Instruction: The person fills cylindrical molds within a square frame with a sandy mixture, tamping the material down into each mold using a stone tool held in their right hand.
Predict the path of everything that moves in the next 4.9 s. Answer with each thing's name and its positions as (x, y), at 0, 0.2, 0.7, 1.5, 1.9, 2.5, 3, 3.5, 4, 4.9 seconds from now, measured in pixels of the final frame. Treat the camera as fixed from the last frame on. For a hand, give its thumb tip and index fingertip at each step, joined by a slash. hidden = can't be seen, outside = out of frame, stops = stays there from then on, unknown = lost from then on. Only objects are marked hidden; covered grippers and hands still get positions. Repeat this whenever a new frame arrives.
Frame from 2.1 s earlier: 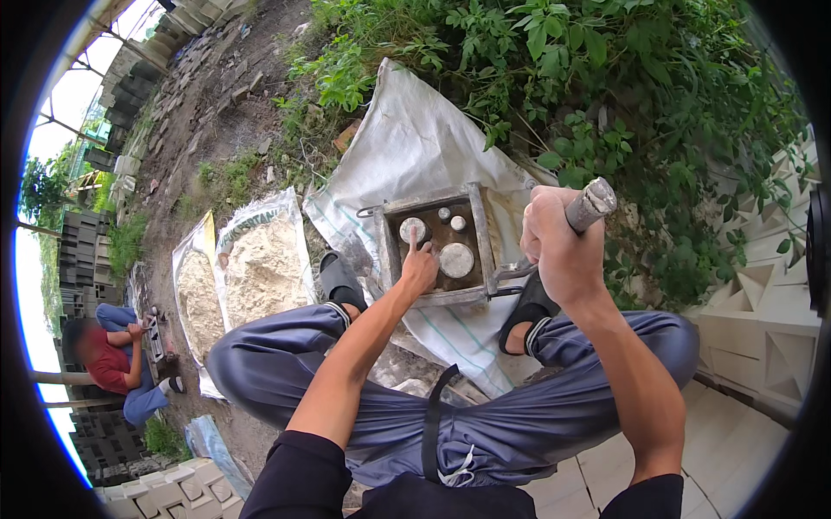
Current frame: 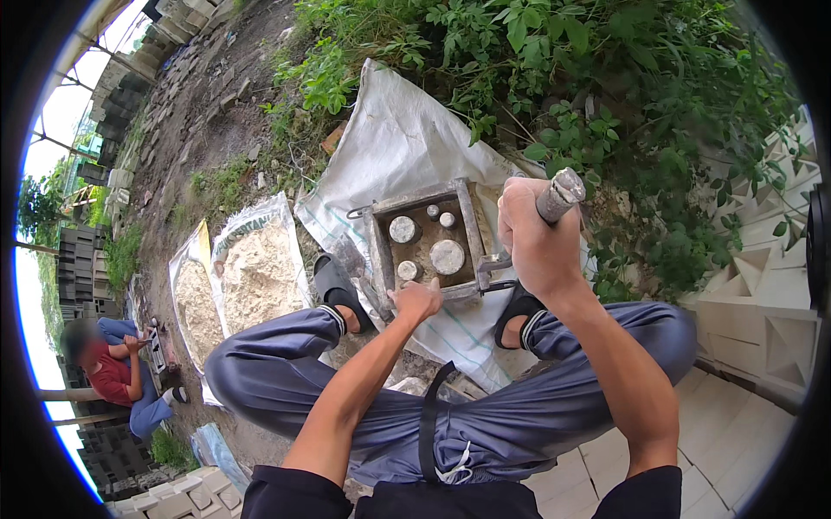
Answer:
long metal tamping rod: (535, 227) (547, 224) (546, 223) (539, 230) (477, 261) (442, 255) (460, 264) (463, 272) (474, 269) (470, 266)
left hand: (438, 279)/(403, 281) (455, 286)/(428, 295) (450, 276)/(441, 284) (439, 289)/(433, 289) (387, 258)/(378, 264) (388, 251)/(391, 264) stops
right hand: (505, 185)/(513, 226) (519, 184)/(533, 229) (517, 179)/(538, 225) (510, 209)/(527, 243) (460, 252)/(493, 265) (420, 244)/(461, 258) (457, 240)/(479, 276) (450, 249)/(468, 277) stops

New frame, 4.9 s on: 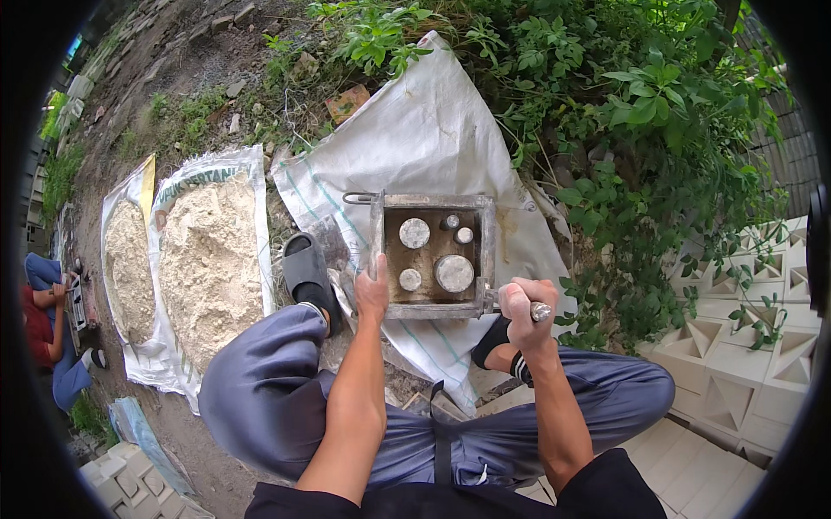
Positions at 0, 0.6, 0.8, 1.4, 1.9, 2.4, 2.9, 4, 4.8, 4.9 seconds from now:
long metal tamping rod: (522, 306) (515, 295) (522, 307) (514, 334) (508, 322) (498, 325) (509, 324) (491, 325) (467, 325) (469, 312)
right hand: (509, 288)/(514, 310) (515, 274)/(517, 300) (546, 285)/(531, 310) (540, 322)/(520, 338) (501, 310)/(504, 328) (501, 320)/(501, 335) (506, 311)/(506, 329) (478, 301)/(490, 330) (473, 315)/(480, 338) (470, 305)/(479, 327)

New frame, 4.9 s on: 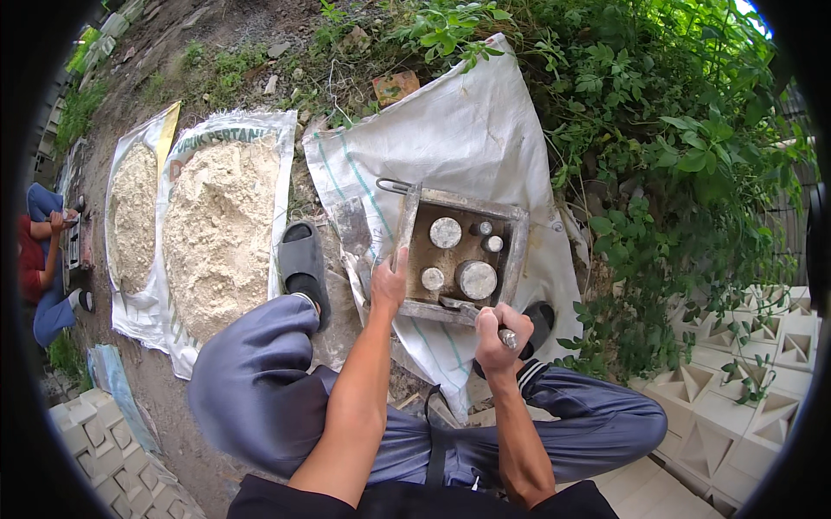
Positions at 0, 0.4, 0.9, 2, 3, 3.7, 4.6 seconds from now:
long metal tamping rod: (491, 324) (490, 324) (463, 327) (437, 322) (454, 332) (483, 341) (499, 314)
left hand: (404, 248)/(396, 254) (402, 252)/(395, 257) (398, 249)/(399, 256) (383, 252)/(394, 264) (391, 248)/(393, 256) stops
right hand: (494, 317)/(499, 341) (490, 307)/(498, 332) (456, 315)/(470, 337) (432, 302)/(443, 324) (452, 331)/(466, 354) (480, 333)/(484, 350) (486, 324)/(492, 308)

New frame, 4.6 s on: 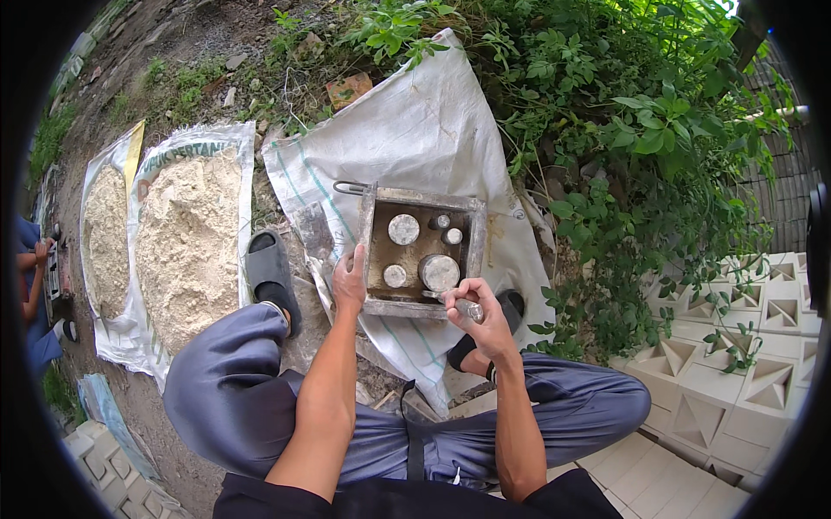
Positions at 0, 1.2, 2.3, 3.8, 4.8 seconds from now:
long metal tamping rod: (462, 305) (452, 299) (474, 326) (443, 288) (477, 319)
right hand: (450, 316)/(455, 300) (471, 318)/(457, 287) (465, 324)/(470, 320) (441, 288)/(447, 283) (486, 316)/(481, 299)

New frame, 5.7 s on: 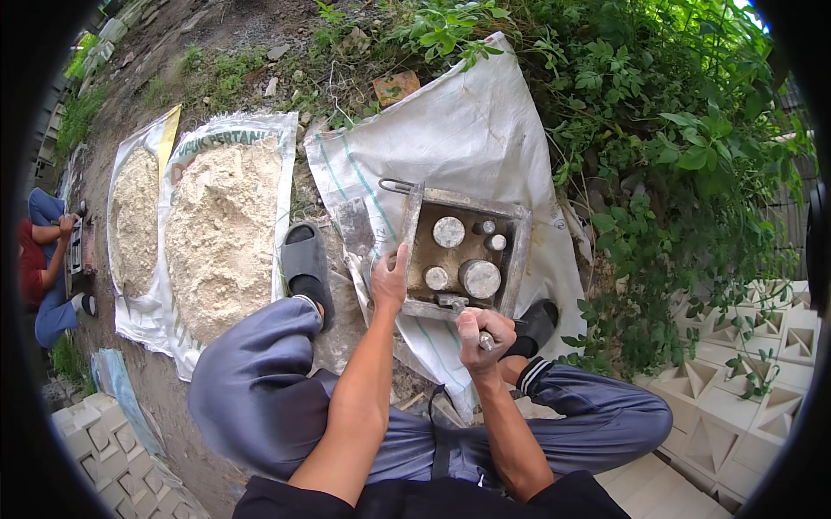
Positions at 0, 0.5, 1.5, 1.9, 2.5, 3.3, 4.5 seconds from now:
long metal tamping rod: (474, 327) (472, 325) (475, 331) (494, 332) (512, 340) (521, 339) (506, 328)
left hand: (403, 246)/(396, 251) (405, 247)/(399, 251) (405, 250)/(399, 244) (407, 252)/(400, 253) (411, 254)/(404, 228) stops
right hand: (464, 309)/(470, 332) (466, 302)/(465, 327) (458, 309)/(461, 327) (486, 309)/(488, 332) (494, 313)/(496, 333) (507, 315)/(505, 333) (493, 306)/(497, 324)

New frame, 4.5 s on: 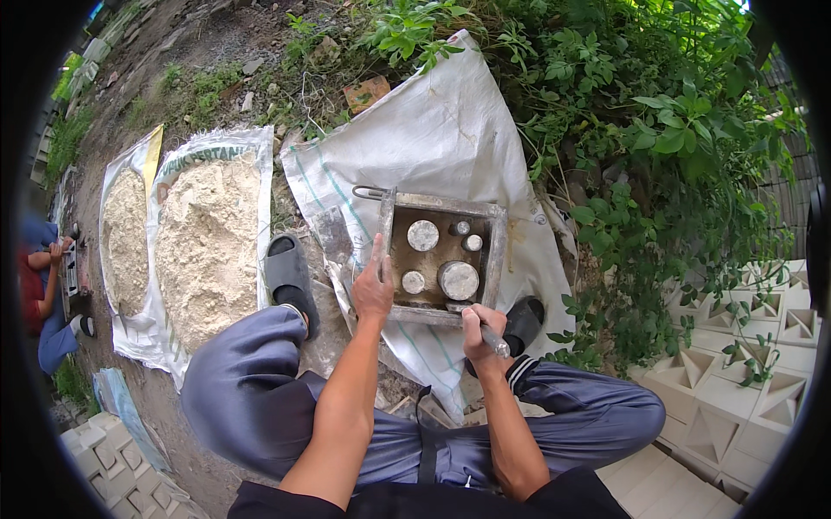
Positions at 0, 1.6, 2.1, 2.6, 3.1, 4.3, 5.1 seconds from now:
long metal tamping rod: (483, 330) (480, 333) (450, 324) (456, 321) (436, 325) (438, 334) (458, 336)
left hand: (388, 258)/(379, 234) (370, 253)/(376, 259) stops
right hand: (468, 308)/(474, 326) (460, 309)/(467, 331) (437, 305)/(446, 322) (437, 305)/(443, 324) (425, 306)/(433, 326) (417, 321)/(426, 334) (445, 320)/(450, 331)

